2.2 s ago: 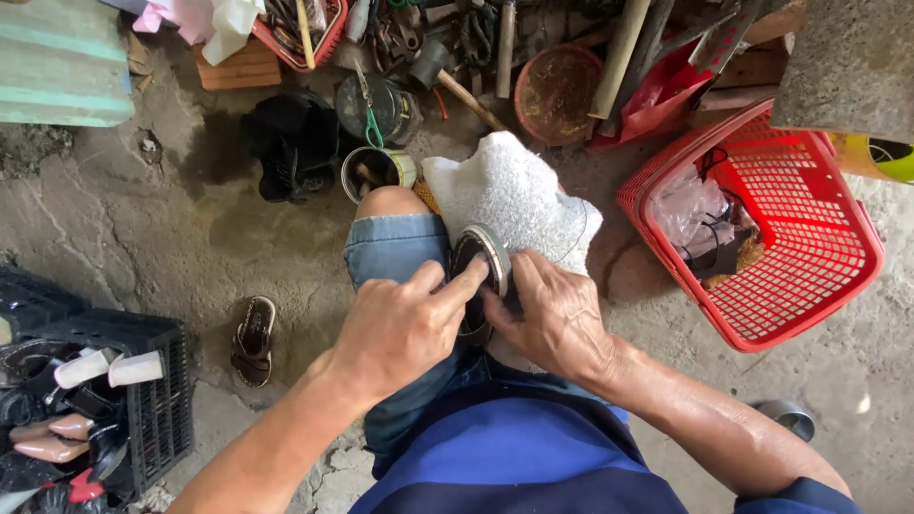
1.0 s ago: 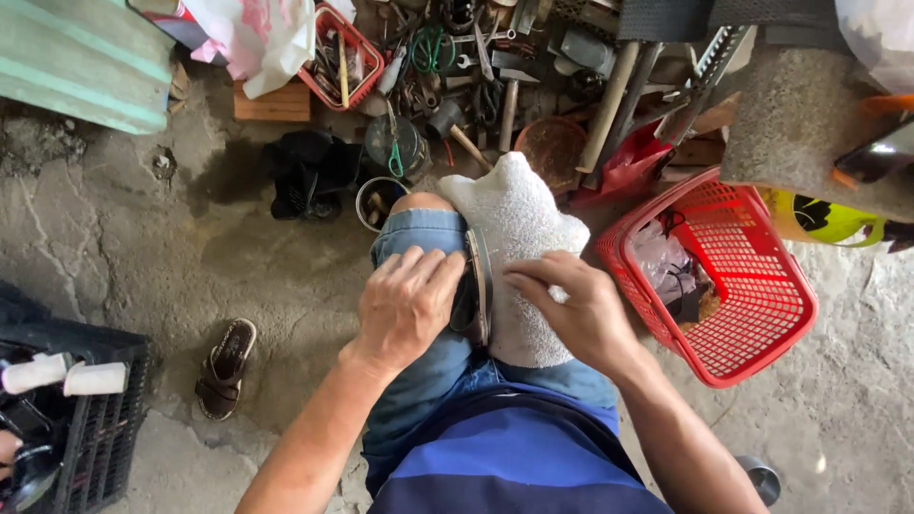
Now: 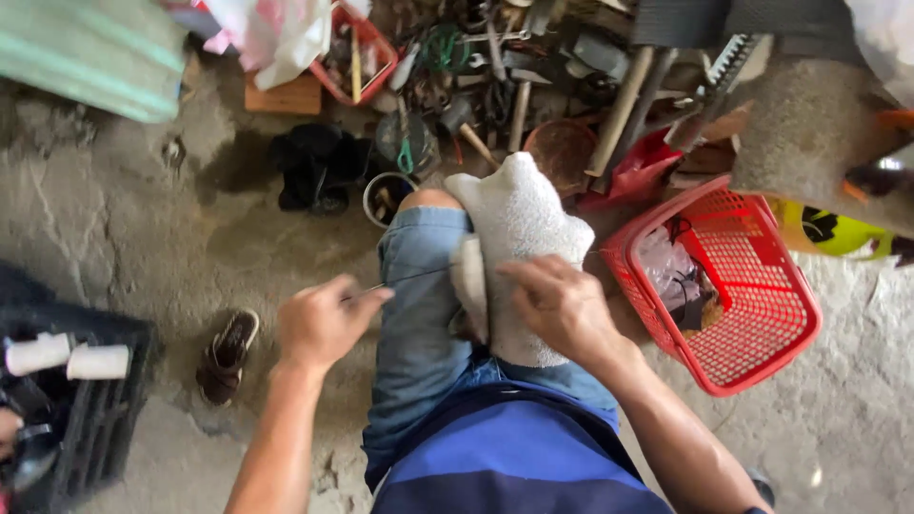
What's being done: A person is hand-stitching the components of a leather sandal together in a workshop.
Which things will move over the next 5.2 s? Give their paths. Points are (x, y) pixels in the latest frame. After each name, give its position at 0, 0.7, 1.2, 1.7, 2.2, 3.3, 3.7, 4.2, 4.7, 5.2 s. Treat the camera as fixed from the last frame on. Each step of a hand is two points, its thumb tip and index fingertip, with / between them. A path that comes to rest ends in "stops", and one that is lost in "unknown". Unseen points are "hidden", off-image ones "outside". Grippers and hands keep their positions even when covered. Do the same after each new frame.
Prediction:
brown leather sandal: (470, 290) (470, 290) (503, 274) (511, 283) (513, 287) (509, 288) (510, 286) (504, 288) (511, 290) (513, 288)
stitching awl: (363, 293) (419, 306) (476, 320) (513, 252) (508, 255) (508, 280) (508, 289) (520, 318) (531, 347) (539, 348)
left hand: (389, 295)/(345, 312) (441, 283)/(432, 311) (507, 322)/(514, 326) (505, 246)/(509, 221) (496, 248)/(503, 239) (227, 358)/(232, 374) (499, 287)/(485, 242) (526, 312)/(548, 297) (534, 321)/(556, 294) (534, 324)/(561, 291)
right hand: (511, 280)/(495, 269) (514, 299)/(516, 238) (542, 274)/(545, 226) (549, 267)/(558, 219) (557, 265)/(567, 219) (549, 271)/(567, 275) (552, 264)/(560, 262) (653, 241)/(651, 249) (577, 285)/(568, 274) (556, 318)/(567, 288)

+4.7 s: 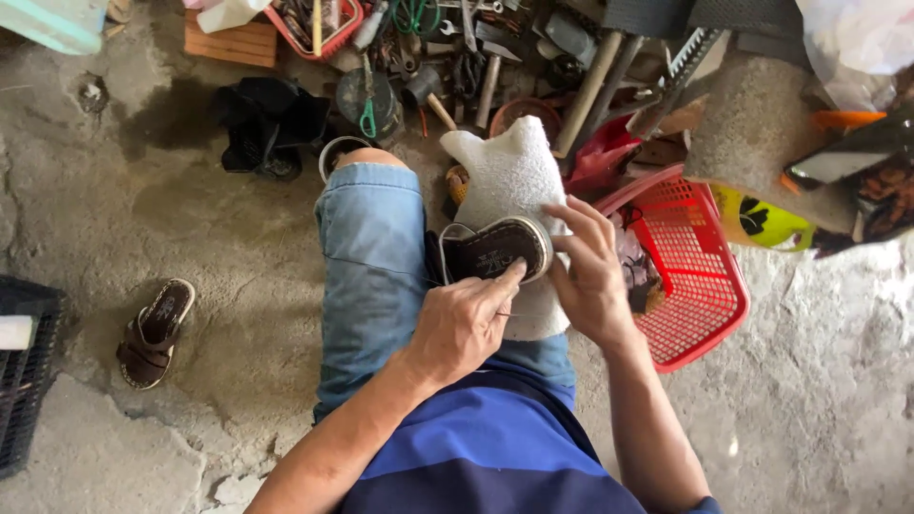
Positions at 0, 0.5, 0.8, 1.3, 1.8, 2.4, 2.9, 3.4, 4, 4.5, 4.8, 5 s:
brown leather sandal: (486, 256) (487, 255) (486, 252) (492, 254) (504, 246) (500, 248) (485, 243) (485, 243) (472, 241) (468, 244) (454, 251) (459, 249)
stitching awl: (503, 314) (510, 316) (540, 310) (539, 269) (538, 221) (532, 217) (508, 201) (506, 201) hidden hidden hidden hidden
left hand: (506, 289)/(530, 261) (506, 292)/(534, 258) (515, 287)/(540, 252) (451, 266)/(468, 229) (506, 257)/(529, 231) (494, 255)/(530, 226) (473, 235)/(502, 212) (469, 232)/(498, 208) (452, 206)/(488, 197) (450, 205)/(485, 197) (422, 216)/(455, 202) (455, 213)/(453, 209)
right hand: (549, 254)/(542, 243) (527, 287)/(538, 259) (533, 271)/(545, 286) (552, 231)/(559, 243) (553, 229)/(545, 244) (512, 245)/(546, 258) (504, 236)/(532, 243) (501, 237)/(528, 242) (482, 239)/(501, 239) (475, 237)/(499, 234) (573, 214)/(586, 198) (511, 212)/(513, 184)

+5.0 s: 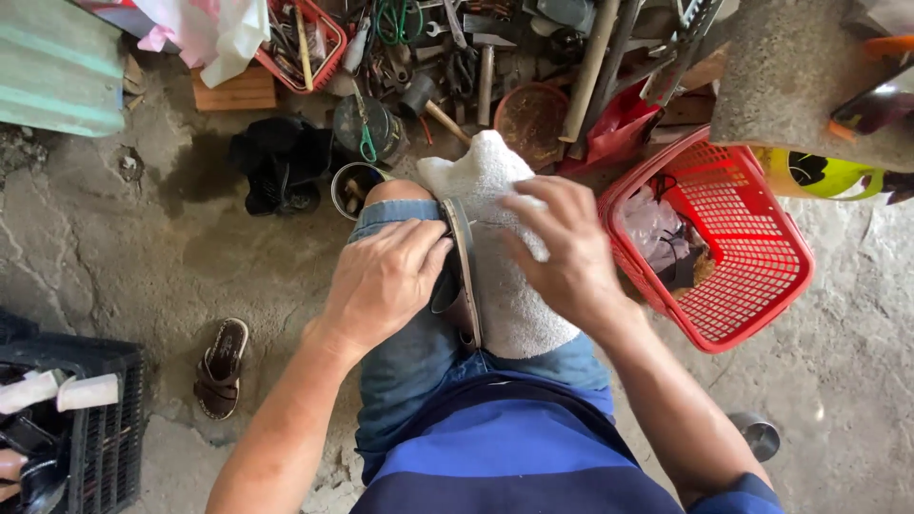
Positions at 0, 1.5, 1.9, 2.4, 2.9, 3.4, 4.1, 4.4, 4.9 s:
brown leather sandal: (460, 276) (448, 280) (448, 280) (457, 282) (476, 276) (479, 275) (493, 264) (490, 268) (501, 264)
stitching awl: hidden (359, 275) (390, 263) (428, 248) (468, 233) hidden hidden hidden (492, 267)
left hand: (446, 243)/(446, 237) (383, 272)/(339, 305) (367, 244)/(399, 291) (371, 249)/(411, 294) (459, 240)/(461, 228) (483, 269)/(468, 300) (488, 287)/(489, 291) (283, 343)/(295, 343) (472, 263)/(477, 264)
right hand: (506, 229)/(501, 203) (492, 269)/(466, 265) (579, 317)/(558, 336) (457, 254)/(436, 213) (487, 250)/(466, 195) (481, 255)/(460, 208) (514, 245)/(520, 202) (519, 245)/(521, 206) (519, 246)/(527, 223)

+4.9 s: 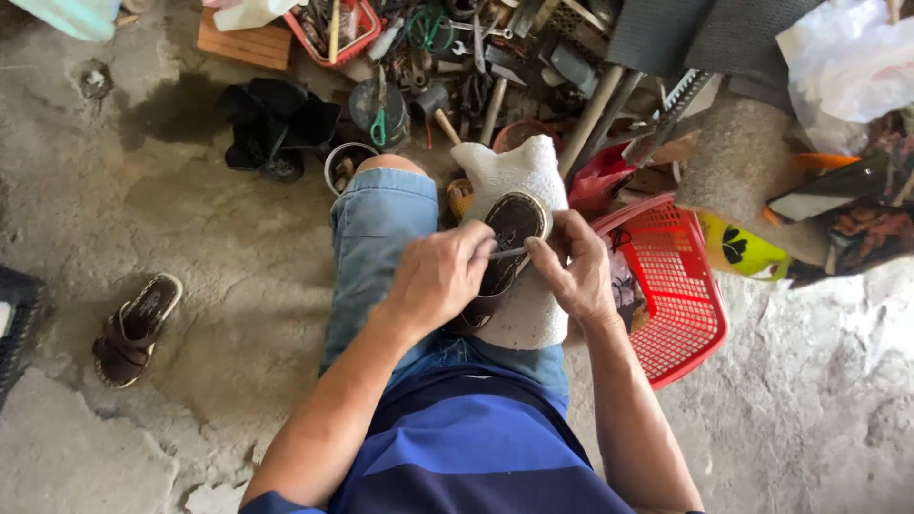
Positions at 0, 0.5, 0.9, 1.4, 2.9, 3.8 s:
brown leather sandal: (500, 260) (501, 247) (507, 250) (497, 261) (565, 348) (572, 347)
stitching awl: (503, 254) (503, 277) (523, 283) hidden (563, 276) (565, 268)
left hand: (486, 247)/(488, 249) (502, 259)/(532, 242) (505, 263)/(538, 242) (513, 307)/(503, 314) (528, 305)/(552, 287) (531, 297)/(561, 276)
right hand: (528, 242)/(537, 225) (582, 228)/(584, 252) (568, 242)/(572, 268) (592, 259)/(583, 266) (598, 293)/(563, 274) (590, 284)/(565, 260)

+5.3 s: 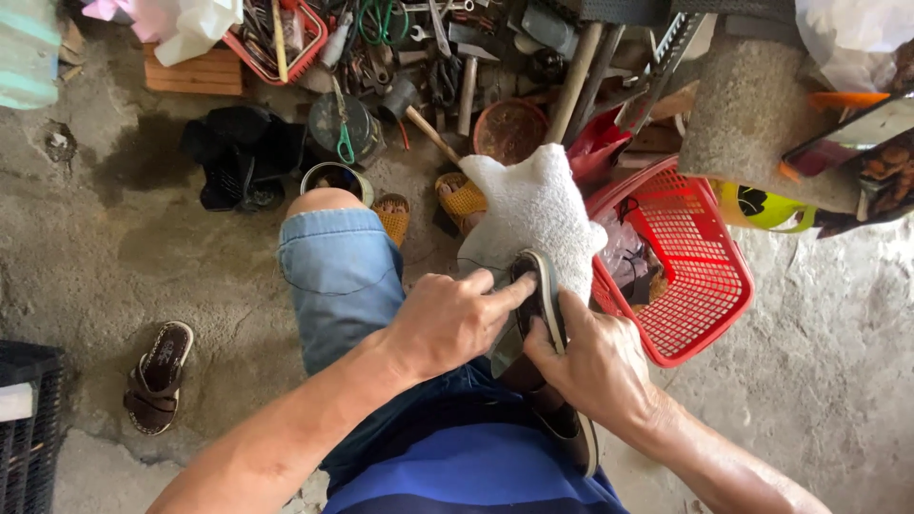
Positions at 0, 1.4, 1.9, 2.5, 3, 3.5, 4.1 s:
brown leather sandal: (548, 361) (443, 361) (457, 336) (454, 357) (448, 355) (462, 351) (459, 353)
left hand: (510, 310)/(535, 279) (396, 280)/(409, 273) (430, 239)/(434, 238) (424, 275)/(427, 274) (408, 268)/(416, 281) (426, 263)/(422, 276) (418, 265)/(415, 283)
right hand: (540, 323)/(562, 321) (496, 276)/(483, 272) (480, 243)/(472, 228) (520, 225)/(517, 211) (458, 266)/(453, 257) (547, 246)/(537, 262) (478, 262)/(470, 242)

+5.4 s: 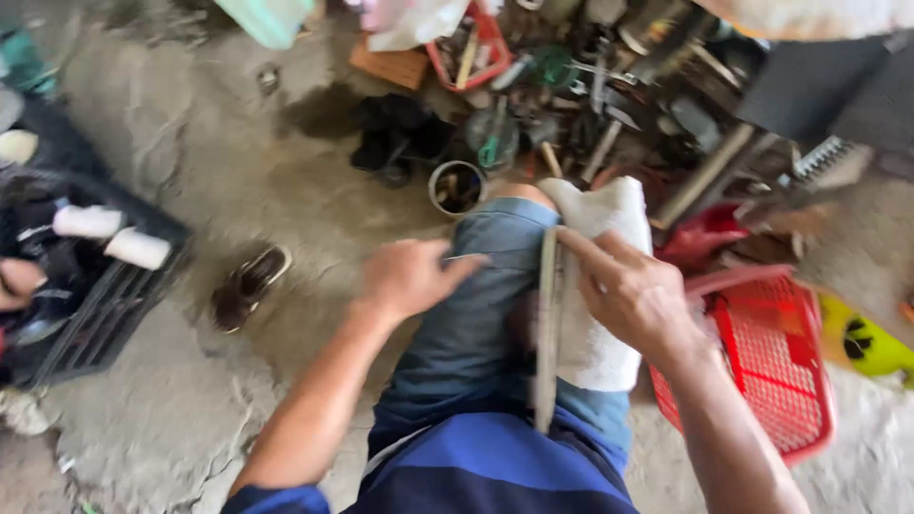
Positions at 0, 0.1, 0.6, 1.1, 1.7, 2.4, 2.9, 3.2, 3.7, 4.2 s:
brown leather sandal: (543, 328) (537, 327) (551, 331) (551, 331) (560, 337) (560, 332) (573, 336) (600, 372) (608, 396) (609, 394)
stitching awl: (457, 258) (443, 266) hidden hidden (527, 241) (539, 260) (575, 269) (597, 275) (611, 296) (609, 300)
left hand: (481, 264)/(437, 273) (471, 271)/(425, 283) (517, 229)/(490, 280) (514, 224)/(497, 280) (539, 243)/(544, 235) (546, 276)/(539, 276) (562, 242)/(560, 223) (577, 272)/(594, 273) (583, 292)/(600, 288) (582, 298)/(592, 284)
right hand: (585, 269)/(556, 238) (576, 267)/(547, 235) (590, 325)/(574, 304) (564, 254)/(562, 221) (551, 248)/(552, 236) (566, 260)/(589, 237) (584, 312)/(616, 255) (627, 341)/(632, 282) (632, 365)/(637, 306) (637, 363)/(644, 303)

